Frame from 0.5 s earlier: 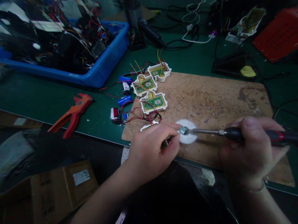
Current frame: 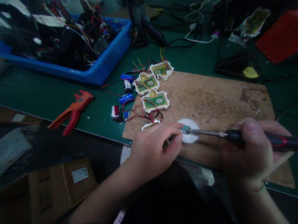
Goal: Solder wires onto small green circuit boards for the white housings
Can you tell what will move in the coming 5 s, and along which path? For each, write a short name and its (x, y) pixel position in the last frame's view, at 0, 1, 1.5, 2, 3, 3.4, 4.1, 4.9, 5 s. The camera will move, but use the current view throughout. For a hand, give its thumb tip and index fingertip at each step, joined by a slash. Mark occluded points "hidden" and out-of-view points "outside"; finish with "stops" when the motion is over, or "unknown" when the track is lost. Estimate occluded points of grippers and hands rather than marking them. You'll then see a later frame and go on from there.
black and red soldering iron: (237, 136) (235, 136) (247, 133) (251, 128) (218, 128) (216, 128) (211, 126) stops
small green circuit board: (186, 129) (185, 130) (185, 129) (188, 137) stops
left hand: (178, 137)/(181, 138) (178, 137)/(181, 138) (178, 137)/(180, 137) (181, 145)/(183, 146) (158, 144)/(152, 136) (152, 148)/(153, 146) (148, 134)/(148, 134) (167, 165)/(169, 163) (165, 162)/(166, 158)
right hand: (244, 124)/(243, 135) (241, 126)/(240, 137) (264, 125)/(253, 134) (261, 127)/(252, 117) (188, 140)/(208, 107) (188, 140)/(208, 108) (186, 143)/(209, 110) stops

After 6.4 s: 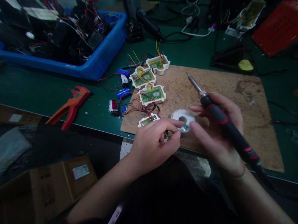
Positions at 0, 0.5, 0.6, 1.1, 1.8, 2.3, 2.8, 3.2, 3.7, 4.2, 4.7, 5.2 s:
black and red soldering iron: (220, 117) (246, 130) (242, 130) (235, 131) (234, 131) (248, 117) (216, 117) (216, 118) (216, 117) (214, 118) (214, 119) (225, 127)
left hand: (177, 134)/(176, 137) (176, 134)/(175, 137) (177, 134)/(175, 137) (177, 133)/(176, 137) (176, 134)/(176, 137) (176, 134)/(176, 136) (175, 135)/(177, 135) (149, 131)/(151, 129) (164, 125)/(167, 124) (173, 130)/(175, 132) (176, 130)/(178, 134) (175, 130)/(176, 134)
right hand: (189, 126)/(212, 94) (274, 118)/(247, 127) (262, 118)/(242, 128) (244, 119)/(232, 130) (242, 119)/(231, 130) (261, 118)/(244, 106) (186, 130)/(205, 97) (186, 131)/(205, 99) (184, 133)/(204, 100) stops

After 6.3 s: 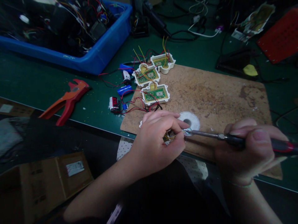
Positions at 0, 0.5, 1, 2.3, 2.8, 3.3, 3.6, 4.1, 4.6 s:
black and red soldering iron: (237, 142) (254, 141) (258, 131) (282, 45) stops
small green circuit board: (187, 133) (188, 132) (188, 130) hidden hidden hidden (190, 130) (186, 122) (180, 83)
black heat-shrink sleeve: hidden hidden hidden hidden hidden outside outside (237, 44) (209, 66)
right hand: (251, 131)/(237, 141) (278, 133)/(254, 141) (296, 124)/(261, 131) outside outside outside outside (243, 33)/(247, 46) (230, 46)/(209, 59)

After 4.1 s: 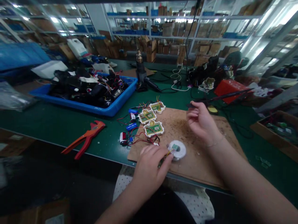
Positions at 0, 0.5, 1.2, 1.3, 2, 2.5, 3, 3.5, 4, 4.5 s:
small green circuit board: (175, 147) (168, 123) (167, 130) (167, 131) (167, 133) (165, 133) (165, 130) stops
black heat-shrink sleeve: (191, 105) (183, 112) (174, 121) (171, 123) (168, 125) (169, 124) (171, 126) (173, 123) (174, 120) (174, 119)
left hand: (170, 156)/(170, 157) (168, 128)/(167, 136) (163, 134)/(166, 136) (164, 135)/(166, 138) (164, 135)/(166, 141) (162, 135)/(163, 142) (163, 135)/(165, 137) (161, 133)/(164, 135) stops
right hand: (192, 102)/(196, 106) (189, 105)/(182, 108) (175, 118)/(169, 118) (173, 121)/(168, 120) (171, 120)/(164, 123) (166, 129)/(165, 121) (169, 129)/(164, 120) (169, 127)/(164, 117) (175, 119)/(173, 116) (175, 116)/(173, 120)

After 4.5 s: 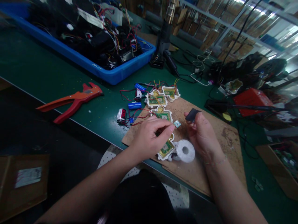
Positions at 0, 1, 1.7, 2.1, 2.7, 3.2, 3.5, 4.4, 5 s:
black heat-shrink sleeve: (193, 115) (185, 116) (185, 116) (186, 117) (185, 121) (189, 121) (185, 124) (179, 131) (177, 137)
left hand: (174, 127)/(174, 133) (178, 128)/(177, 135) (178, 128)/(180, 132) (177, 126)/(177, 131) (178, 131)/(175, 128) (174, 131)/(173, 131) (175, 131)/(174, 131) (174, 140)/(174, 124) (180, 130)/(179, 131)
right hand: (198, 113)/(190, 116) (191, 112)/(179, 117) (191, 112)/(177, 119) (191, 114)/(180, 113) (187, 123)/(183, 118) (189, 123)/(185, 119) (183, 127)/(182, 121) (177, 137)/(177, 130) (174, 144)/(171, 137)

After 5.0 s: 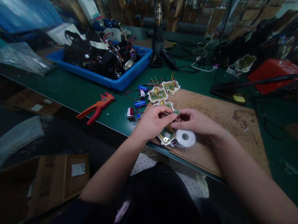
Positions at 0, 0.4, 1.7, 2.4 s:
small green circuit board: (176, 113) (162, 106) (283, 55) (194, 138)
black heat-shrink sleeve: (175, 122) hidden (255, 88) hidden
white housing with wired green board: (167, 136) (164, 135) (269, 97) (205, 129)
left hand: (177, 115)/(177, 116) (163, 109)/(160, 111) outside (188, 133)/(195, 135)
right hand: (172, 128)/(171, 123) (164, 133)/(164, 123) (224, 104)/(264, 92) (203, 150)/(220, 137)

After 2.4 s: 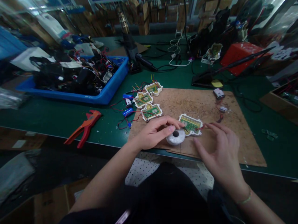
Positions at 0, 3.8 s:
white solder wire spool: (176, 136) (167, 139)
left hand: (176, 130)/(182, 130) (110, 119)/(111, 117)
right hand: (195, 141)/(206, 125) (178, 155)/(178, 147)

